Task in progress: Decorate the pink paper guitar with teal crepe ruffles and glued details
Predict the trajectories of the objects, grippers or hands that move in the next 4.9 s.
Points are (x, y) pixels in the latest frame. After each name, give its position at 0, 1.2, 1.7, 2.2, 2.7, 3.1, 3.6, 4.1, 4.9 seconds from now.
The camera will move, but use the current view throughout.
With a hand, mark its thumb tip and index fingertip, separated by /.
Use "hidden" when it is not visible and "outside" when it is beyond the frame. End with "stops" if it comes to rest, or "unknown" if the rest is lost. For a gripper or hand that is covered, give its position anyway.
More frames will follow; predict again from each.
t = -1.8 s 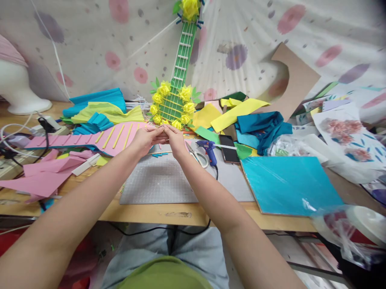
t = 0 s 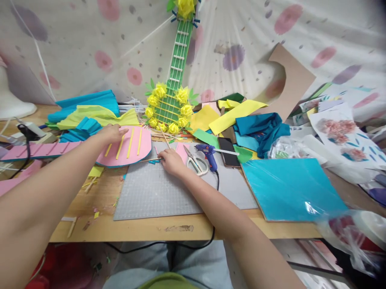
pink paper guitar: (121, 146) (122, 146) (129, 158) (132, 165) (135, 171) (138, 178) (134, 183) stops
small teal paper roll: hidden hidden hidden (181, 157) (178, 155) (174, 157) (168, 168) (168, 169) (160, 174)
thin wooden stick: (151, 160) hidden (168, 160) (168, 160) (168, 160) hidden hidden hidden hidden
left hand: (131, 130)/(121, 128) (127, 127)/(120, 130) (144, 132)/(142, 137) unknown
right hand: (162, 159)/(158, 158) (160, 161)/(158, 160) (178, 160)/(178, 158) (181, 157)/(179, 154) (178, 156)/(179, 153) (174, 157)/(178, 154) (183, 160)/(184, 156) (206, 163)/(213, 166) (202, 158)/(206, 157)

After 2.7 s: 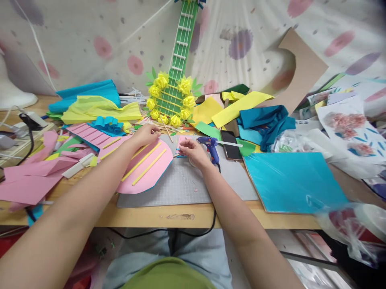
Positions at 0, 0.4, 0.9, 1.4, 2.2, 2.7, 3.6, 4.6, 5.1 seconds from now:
pink paper guitar: (138, 162) (140, 168) (136, 172) (136, 171) (136, 172) (136, 172) (145, 143) (143, 140) (143, 140)
blue hot glue gun: (210, 144) (210, 144) (210, 144) (210, 144) (210, 145) (211, 144) (211, 144) (211, 144) (217, 142)
small teal paper roll: (180, 147) (176, 149) (170, 158) (170, 160) (162, 165) (162, 163) (158, 145) (163, 148) (165, 151)
left hand: (161, 135)/(160, 133) (175, 147)/(174, 142) (166, 159)/(168, 159) (167, 160)/(169, 160) (157, 166)/(161, 166) (158, 163)/(158, 165) (160, 145)/(158, 142) (164, 149)/(166, 147) (164, 153)/(167, 151)
right hand: (180, 147)/(181, 145) (176, 148)/(180, 146) (185, 151)/(185, 148) (208, 155)/(215, 159) (204, 151)/(208, 150) (206, 156)/(213, 158) (177, 131)/(175, 134) (199, 153)/(203, 161) (202, 148)/(205, 154)

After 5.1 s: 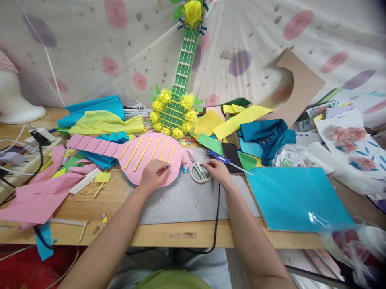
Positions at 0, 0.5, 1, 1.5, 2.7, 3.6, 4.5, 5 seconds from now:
blue hot glue gun: (220, 158) (218, 161) (218, 161) (218, 159) (217, 157) hidden (187, 160) (187, 160)
small teal paper roll: (168, 168) hidden hidden hidden (160, 165) (159, 161) stops
left hand: (168, 170)/(171, 168) (168, 167)/(170, 166) (164, 168)/(166, 167) (165, 170)/(166, 169) (161, 167)/(162, 164) (160, 164)/(159, 161) (158, 160)/(155, 157) (158, 159)/(156, 157)
right hand: (205, 164)/(208, 169) (176, 161)/(180, 155) (175, 163)/(180, 156) (216, 163)/(223, 166) (210, 160)/(208, 159) unknown

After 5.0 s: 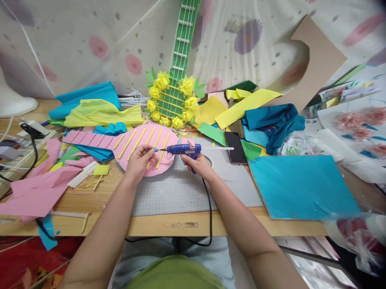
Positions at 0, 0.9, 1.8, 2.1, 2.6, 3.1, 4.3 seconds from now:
blue hot glue gun: (186, 150) (186, 150) (186, 151) (215, 141) (213, 146) stops
small teal paper roll: (156, 150) (156, 150) (157, 149) (161, 148) (165, 149) (174, 154) (166, 157)
left hand: (156, 150)/(153, 148) (156, 150)/(153, 148) (156, 149)/(153, 148) (160, 148)/(153, 143) (164, 153)/(166, 141) (169, 154)/(176, 137) (149, 158)/(150, 148)
right hand: (181, 155)/(186, 163) (180, 155)/(186, 162) (181, 156)/(184, 163) (205, 144)/(205, 149) (207, 153)/(216, 149) (177, 155)/(174, 149) (167, 158)/(166, 156)

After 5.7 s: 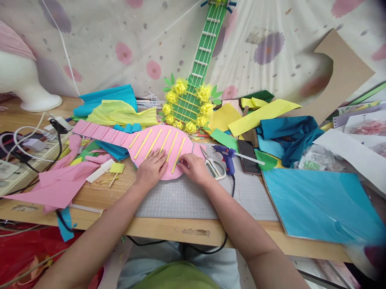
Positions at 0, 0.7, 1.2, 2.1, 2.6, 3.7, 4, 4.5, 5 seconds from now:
blue hot glue gun: (227, 154) (227, 154) (227, 154) (227, 154) (227, 154) (187, 134) (186, 136) (186, 137) (184, 138)
left hand: (167, 163)/(170, 156) (167, 163)/(171, 156) (167, 163)/(171, 155) (163, 157)/(166, 151) (158, 149)/(161, 146) (173, 161)/(172, 156) (175, 163)/(177, 156) (172, 164)/(181, 157) (172, 168)/(182, 158)
right hand: (179, 164)/(179, 162) (180, 164)/(179, 163) (183, 165)/(180, 160) (222, 175)/(223, 176) (220, 164)/(228, 163) (189, 137)/(201, 142) (187, 139)/(200, 143) (187, 140)/(199, 142) (185, 141)/(197, 143)

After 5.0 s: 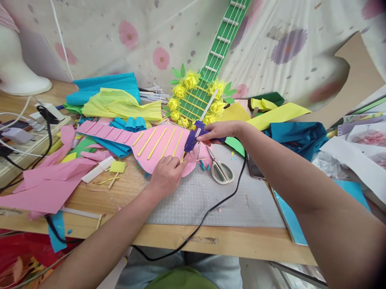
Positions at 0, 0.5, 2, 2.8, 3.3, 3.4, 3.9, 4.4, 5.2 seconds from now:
blue hot glue gun: (196, 137) (196, 138) (208, 130) (240, 155) (244, 158) stops
left hand: (180, 169)/(191, 158) (181, 169)/(192, 159) (178, 168)/(187, 158) (167, 151)/(172, 140) (176, 149)/(178, 142) stops
right hand: (197, 141)/(208, 144) (197, 143)/(209, 145) (208, 137)/(215, 142) (233, 160)/(240, 159) (195, 163)/(192, 157) (192, 159)/(186, 152) (190, 158)/(184, 158) (190, 157)/(185, 160) (189, 159)/(186, 161)

